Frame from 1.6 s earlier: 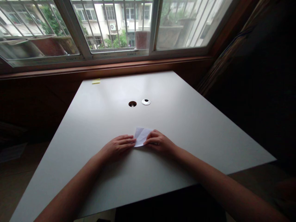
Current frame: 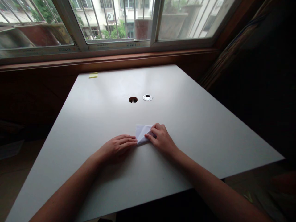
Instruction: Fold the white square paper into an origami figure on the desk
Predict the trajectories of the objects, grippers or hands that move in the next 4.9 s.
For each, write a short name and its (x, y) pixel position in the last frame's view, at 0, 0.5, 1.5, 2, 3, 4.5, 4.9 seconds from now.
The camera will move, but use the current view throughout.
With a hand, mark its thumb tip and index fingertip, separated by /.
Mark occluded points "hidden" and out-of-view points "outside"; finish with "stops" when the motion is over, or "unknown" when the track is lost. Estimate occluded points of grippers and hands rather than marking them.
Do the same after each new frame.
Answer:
left hand: (129, 149)/(139, 144) (131, 149)/(142, 143) (137, 154)/(147, 148) (137, 154)/(147, 149) (135, 153)/(146, 149) (136, 151)/(146, 144) (136, 151)/(146, 145)
right hand: (146, 135)/(150, 137) (147, 135)/(150, 137) (150, 131)/(150, 133) (150, 131)/(150, 133) (150, 132)/(151, 133) (148, 136)/(150, 133) (148, 135)/(147, 128)

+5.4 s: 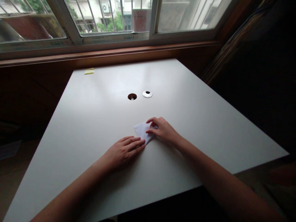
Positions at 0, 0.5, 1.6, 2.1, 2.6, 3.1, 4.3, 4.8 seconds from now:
white folded paper: (143, 131) (143, 129) (142, 129) (142, 128) (141, 128) (139, 131) (136, 129) (136, 128)
left hand: (137, 154)/(147, 147) (137, 153)/(145, 145) (137, 153)/(145, 145) (138, 154)/(145, 146) (138, 155)/(147, 144) (140, 155)/(147, 144) (139, 152)/(144, 139) (139, 152)/(144, 139)
right hand: (148, 131)/(147, 124) (151, 126)/(148, 123) (151, 125)/(150, 124) (151, 125)/(149, 126) (151, 125)/(149, 126) (146, 128)/(145, 128) (147, 127)/(148, 124) (149, 121)/(150, 121)

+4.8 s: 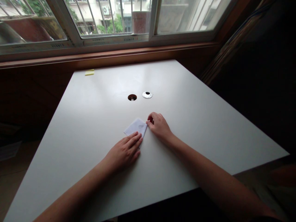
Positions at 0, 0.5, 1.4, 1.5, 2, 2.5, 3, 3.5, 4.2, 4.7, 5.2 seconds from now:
left hand: (139, 152)/(144, 139) (137, 152)/(143, 142) (130, 154)/(138, 153) (128, 150)/(136, 149) (134, 154)/(144, 147) (134, 152)/(143, 145) (132, 151)/(141, 142) (131, 151)/(141, 142) (131, 152)/(140, 143) (131, 151)/(141, 143) (126, 142)/(134, 136)
right hand: (148, 121)/(149, 121) (141, 127)/(142, 126) (142, 126)/(143, 126) (142, 126)/(142, 126) (140, 128)/(142, 126) (143, 124)/(145, 124) (140, 130)/(144, 128) (139, 130)/(144, 128) (143, 116)/(144, 116) (136, 122)/(139, 121) (135, 127)/(136, 125)

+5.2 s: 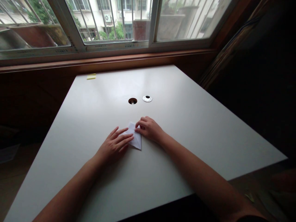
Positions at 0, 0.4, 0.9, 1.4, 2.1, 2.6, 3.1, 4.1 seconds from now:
white folded paper: (134, 135) (133, 138) (131, 142) (130, 141) stops
left hand: (127, 144)/(135, 138) (126, 144)/(131, 139) (126, 146)/(128, 142) (127, 144)/(128, 140) (126, 140)/(127, 139) (131, 145)/(128, 145) (131, 143)/(129, 145) (127, 139)/(127, 138)
right hand: (136, 130)/(137, 129) (136, 136)/(137, 133) (138, 150)/(137, 148) (140, 152)/(135, 145) (142, 155)/(134, 146) (141, 157)/(135, 147) (142, 157)/(135, 151) (142, 158)/(136, 156)

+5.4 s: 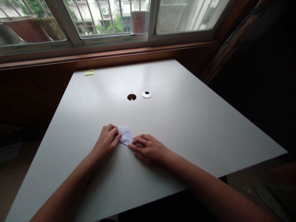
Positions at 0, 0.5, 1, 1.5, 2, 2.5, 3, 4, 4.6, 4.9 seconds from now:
white folded paper: (125, 136) (125, 136) (125, 135) (124, 135) (125, 135) (124, 135) (124, 135) (123, 136) (130, 129) (130, 129)
left hand: (121, 135)/(119, 137) (122, 135)/(120, 137) (121, 135)/(119, 137) (123, 135)/(120, 137) (122, 136)/(119, 139) (122, 137)/(118, 139) (119, 137)/(116, 139) (115, 137)/(120, 133) (124, 143)/(132, 137) (123, 142)/(129, 136)
right hand: (135, 155)/(128, 146) (134, 155)/(128, 146) (134, 155)/(127, 144) (133, 156)/(126, 143) (132, 155)/(126, 143) (133, 153)/(126, 143) (133, 153)/(126, 143) (133, 153)/(126, 144) (137, 146)/(130, 137) (138, 146)/(130, 137)

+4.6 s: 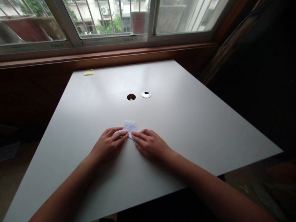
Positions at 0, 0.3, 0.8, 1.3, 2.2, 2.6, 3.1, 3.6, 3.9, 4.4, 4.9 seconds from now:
left hand: (123, 142)/(131, 136) (123, 141)/(128, 135) (120, 139)/(125, 134) (124, 143)/(131, 135) (124, 140)/(131, 131) (120, 140)/(128, 134) (120, 139)/(127, 135) (120, 140)/(127, 136) (122, 140)/(130, 132) stops
right hand: (137, 145)/(130, 137) (137, 145)/(130, 136) (137, 145)/(131, 136) (136, 145)/(130, 137) (135, 147)/(130, 137) (131, 148)/(127, 136) (130, 148)/(125, 135) (131, 149)/(127, 138) (131, 149)/(127, 137) (135, 150)/(130, 142) (143, 155)/(136, 146)

